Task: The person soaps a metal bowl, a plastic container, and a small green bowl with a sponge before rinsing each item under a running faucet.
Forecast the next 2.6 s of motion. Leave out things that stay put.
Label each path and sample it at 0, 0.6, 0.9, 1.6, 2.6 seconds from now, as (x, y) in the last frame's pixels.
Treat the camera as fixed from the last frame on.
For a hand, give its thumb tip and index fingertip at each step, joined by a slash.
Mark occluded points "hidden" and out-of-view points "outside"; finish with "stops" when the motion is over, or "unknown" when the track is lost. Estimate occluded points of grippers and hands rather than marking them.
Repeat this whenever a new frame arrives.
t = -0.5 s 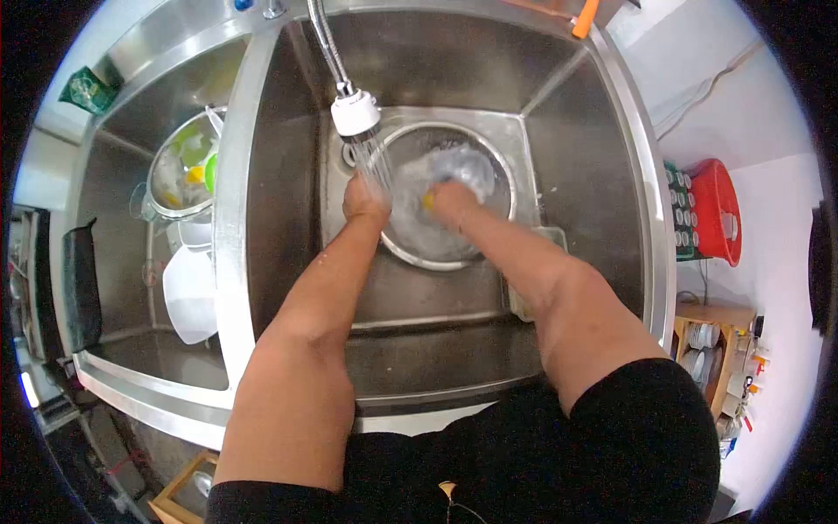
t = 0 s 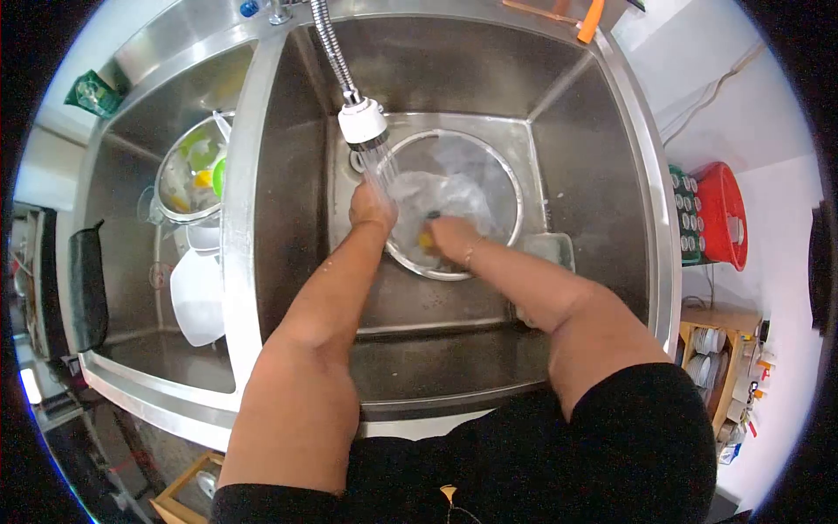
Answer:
yellow and green sponge: (428, 234) (450, 191) (448, 210) (416, 237) (451, 219)
right hand: (432, 233)/(432, 231) (455, 200)/(457, 196) (450, 212)/(450, 206) (426, 237)/(417, 223) (453, 221)/(455, 212)

